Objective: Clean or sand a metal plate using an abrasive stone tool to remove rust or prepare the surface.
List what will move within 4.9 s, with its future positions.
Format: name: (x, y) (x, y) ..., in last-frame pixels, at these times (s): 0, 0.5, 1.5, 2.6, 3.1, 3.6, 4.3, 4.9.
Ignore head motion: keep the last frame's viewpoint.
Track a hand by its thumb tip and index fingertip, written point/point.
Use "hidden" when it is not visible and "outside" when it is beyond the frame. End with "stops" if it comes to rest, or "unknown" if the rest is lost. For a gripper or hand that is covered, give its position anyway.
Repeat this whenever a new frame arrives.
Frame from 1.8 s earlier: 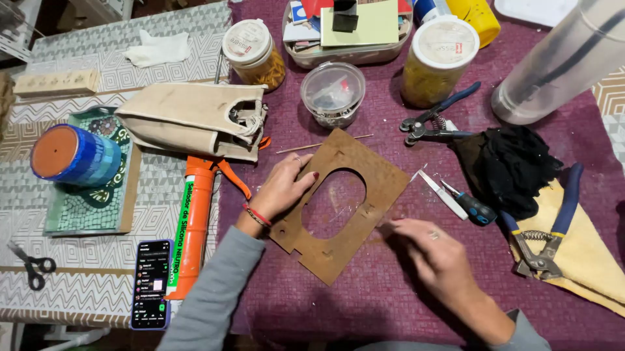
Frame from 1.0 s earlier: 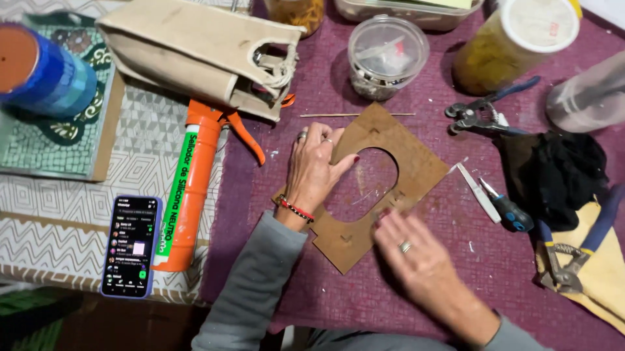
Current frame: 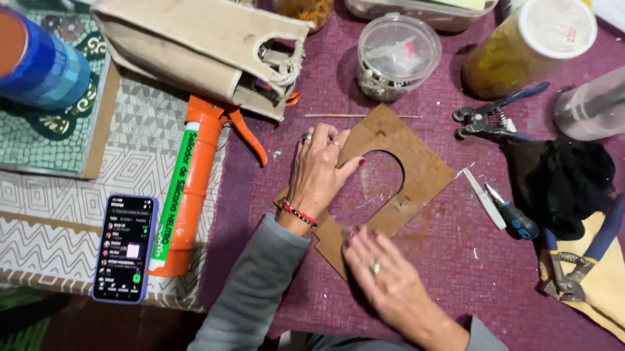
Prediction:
small flat abrasive stone: (352, 237) (384, 234) (357, 257) (423, 187) (430, 173) (418, 188) (426, 186) (426, 185)
right hand: (356, 274)/(347, 245) (390, 262)/(380, 241) (363, 296)/(355, 274) (437, 209)/(421, 196) (443, 197)/(422, 184) (447, 204)/(428, 179) (460, 200)/(432, 170) (437, 223)/(429, 186)

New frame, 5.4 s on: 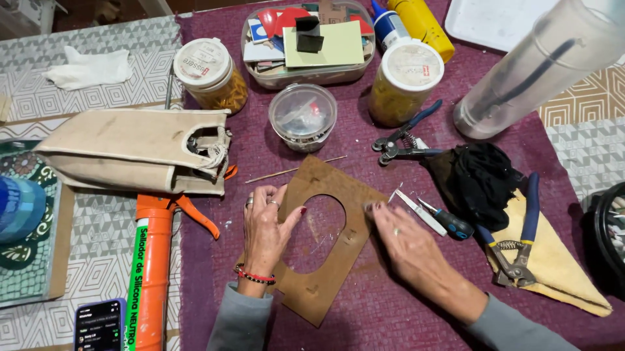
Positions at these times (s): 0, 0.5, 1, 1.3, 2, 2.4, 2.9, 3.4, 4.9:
small flat abrasive stone: (371, 210) (361, 228) (348, 222) (356, 231) (351, 228) (348, 230) (340, 234) (348, 225) (362, 203)
right hand: (382, 232)/(372, 206) (378, 255)/(362, 226) (378, 234)/(351, 213) (389, 241)/(358, 219) (381, 246)/(350, 225) (381, 249)/(351, 226) (370, 243)/(344, 228) (376, 234)/(344, 221) (371, 219)/(353, 193)

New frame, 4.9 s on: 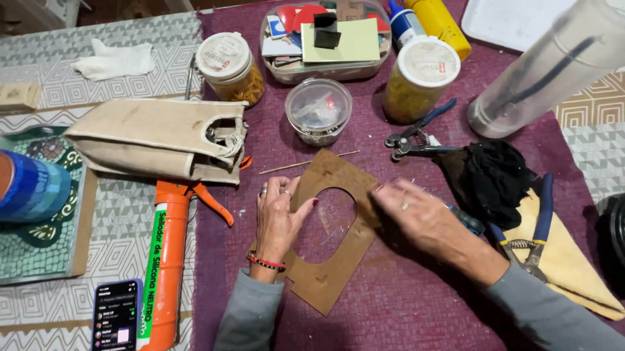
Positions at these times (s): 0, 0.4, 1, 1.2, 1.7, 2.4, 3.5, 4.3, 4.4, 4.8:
small flat abrasive stone: (376, 196) (380, 206) (380, 197) (364, 177) (387, 198) (348, 172) (366, 214) (340, 166) (349, 174) (378, 193)
right hand: (385, 212)/(368, 186) (396, 235)/(381, 204) (398, 217)/(382, 188) (383, 196)/(365, 163) (410, 223)/(396, 183) (365, 189)/(348, 155) (372, 241)/(371, 208) (351, 182)/(338, 155) (364, 191)/(348, 163) (402, 214)/(381, 178)

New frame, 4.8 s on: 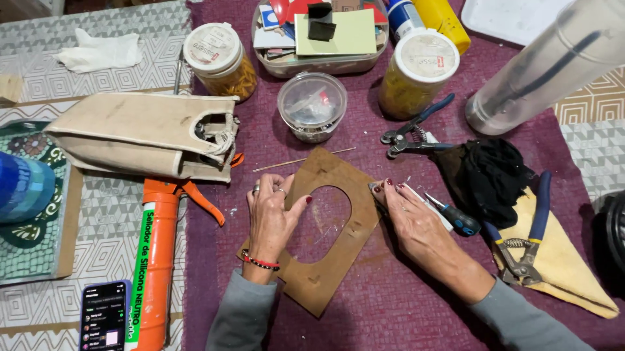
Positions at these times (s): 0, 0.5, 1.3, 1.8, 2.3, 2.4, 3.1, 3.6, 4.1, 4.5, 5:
rusty metal plate with oval hole: (317, 226) (318, 227) (324, 227) (354, 210) (330, 234) (329, 236) (327, 244) (326, 243) (328, 246) (323, 243) (321, 242)
small flat abrasive stone: (378, 191) (367, 233) (423, 193) (429, 193) (456, 195) (455, 195) (422, 222) (390, 231) (385, 243) (379, 232) (378, 239)
left hand: (311, 200)/(295, 178) (308, 202)/(295, 179) (317, 201)/(302, 174) (362, 202)/(372, 180) (345, 258)/(359, 272) (344, 270)/(356, 282) (337, 298)/(352, 278) (283, 207)/(286, 186) (302, 223)/(287, 196) (295, 221)/(282, 193) (294, 220)/(281, 193)
right hand: (402, 212)/(381, 176) (377, 266)/(368, 231) (440, 201)/(447, 161) (439, 200)/(435, 162) (474, 208)/(475, 173) (473, 209)/(473, 174) (426, 229)/(419, 213) (411, 257)/(391, 234) (411, 272)/(383, 253) (399, 268)/(380, 242) (396, 275)/(378, 249)

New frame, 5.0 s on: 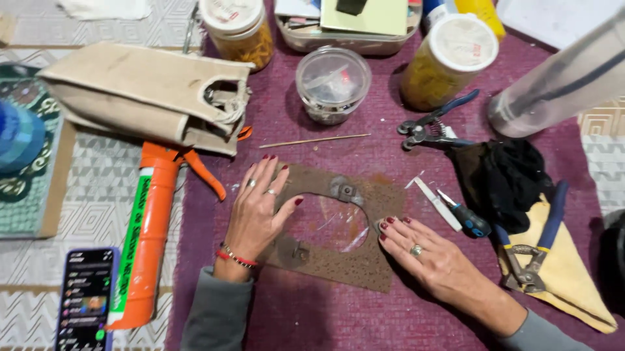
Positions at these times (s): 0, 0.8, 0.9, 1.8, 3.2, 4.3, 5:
small flat abrasive stone: (385, 227) (399, 215) (392, 205) (387, 197) (381, 187) (380, 189) (375, 198)
right hand: (400, 266)/(384, 238) (409, 249)/(394, 224) (402, 242)/(390, 217) (395, 237)/(386, 205) (394, 209)/(381, 195) (397, 211)/(380, 198) (390, 219)/(370, 203)

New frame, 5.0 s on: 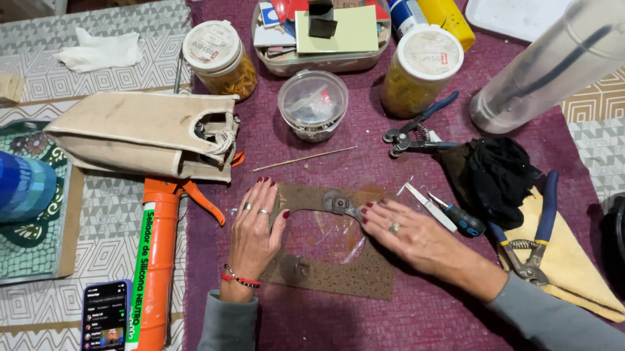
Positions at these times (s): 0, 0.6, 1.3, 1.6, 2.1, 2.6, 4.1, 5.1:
small flat abrasive stone: (364, 213) (356, 206) (375, 207) (384, 218) (385, 202) (376, 212) (380, 204) (391, 208)
left hand: (288, 212)/(275, 186) (288, 212)/(275, 186) (286, 215)/(277, 187) (287, 216)/(277, 187) (290, 212)/(277, 188) (283, 216)/(276, 186) (367, 300)/(368, 251) (368, 296)/(370, 251)
right hand: (381, 231)/(360, 217) (373, 225)/(352, 211) (393, 241)/(379, 215) (402, 256)/(383, 227) (397, 227)/(384, 210) (392, 246)/(376, 221) (393, 233)/(379, 214) (404, 247)/(390, 218)

